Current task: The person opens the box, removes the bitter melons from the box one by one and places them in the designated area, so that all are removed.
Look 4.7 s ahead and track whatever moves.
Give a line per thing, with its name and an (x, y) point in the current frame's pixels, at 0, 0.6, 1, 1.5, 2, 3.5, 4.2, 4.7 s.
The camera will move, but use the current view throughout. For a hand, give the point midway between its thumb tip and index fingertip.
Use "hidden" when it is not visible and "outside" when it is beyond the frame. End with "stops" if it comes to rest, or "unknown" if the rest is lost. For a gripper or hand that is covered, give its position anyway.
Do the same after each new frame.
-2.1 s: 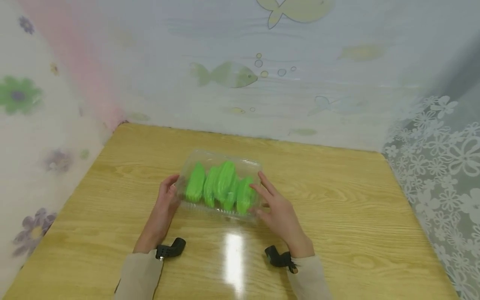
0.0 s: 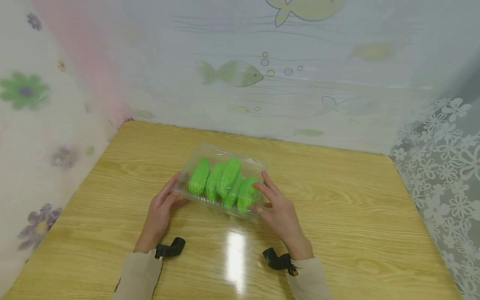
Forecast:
clear plastic clamshell box: (221, 182) (222, 184) (224, 184) (224, 184) (224, 186) (226, 191) (227, 183) (227, 180)
right hand: (249, 198) (248, 197) (250, 196) (253, 196) (254, 194) (267, 163) (270, 154) (268, 152)

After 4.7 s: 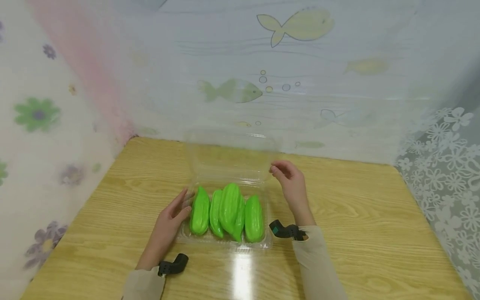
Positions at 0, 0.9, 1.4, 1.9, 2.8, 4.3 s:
right hand: (270, 166) (269, 167) (266, 170) (267, 172) (266, 171) (281, 181)

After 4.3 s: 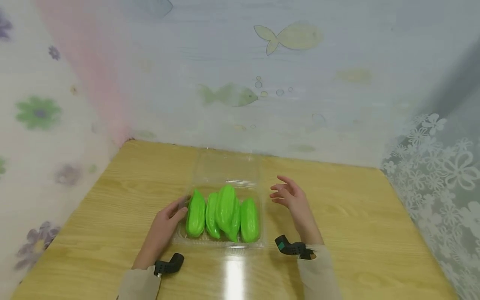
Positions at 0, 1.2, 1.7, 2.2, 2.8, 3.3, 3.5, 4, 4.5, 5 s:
green bitter melon: (226, 208) (226, 208) (225, 207) (223, 205) (222, 202) (226, 198) (232, 196) (250, 188) (258, 185) (273, 183)
right hand: (275, 181) (238, 189) (226, 195) (218, 200) (226, 198) (230, 197) (235, 194) (250, 187) (259, 185) (272, 182)

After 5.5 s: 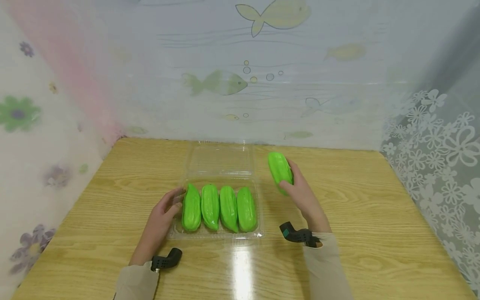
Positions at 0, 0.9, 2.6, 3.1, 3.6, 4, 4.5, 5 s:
green bitter melon: (281, 172) (299, 173) (320, 181) (323, 183) (326, 185) (330, 185) stops
right hand: (280, 169) (294, 166) (322, 170) unknown

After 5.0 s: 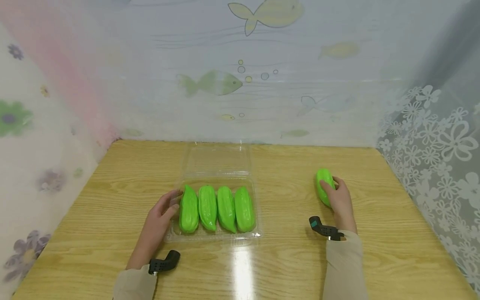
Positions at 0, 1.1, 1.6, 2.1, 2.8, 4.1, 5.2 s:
green bitter melon: (325, 187) (330, 187) (333, 188) stops
right hand: (326, 177) (334, 176) (339, 176) (344, 172) (309, 167) (260, 177) (243, 185)

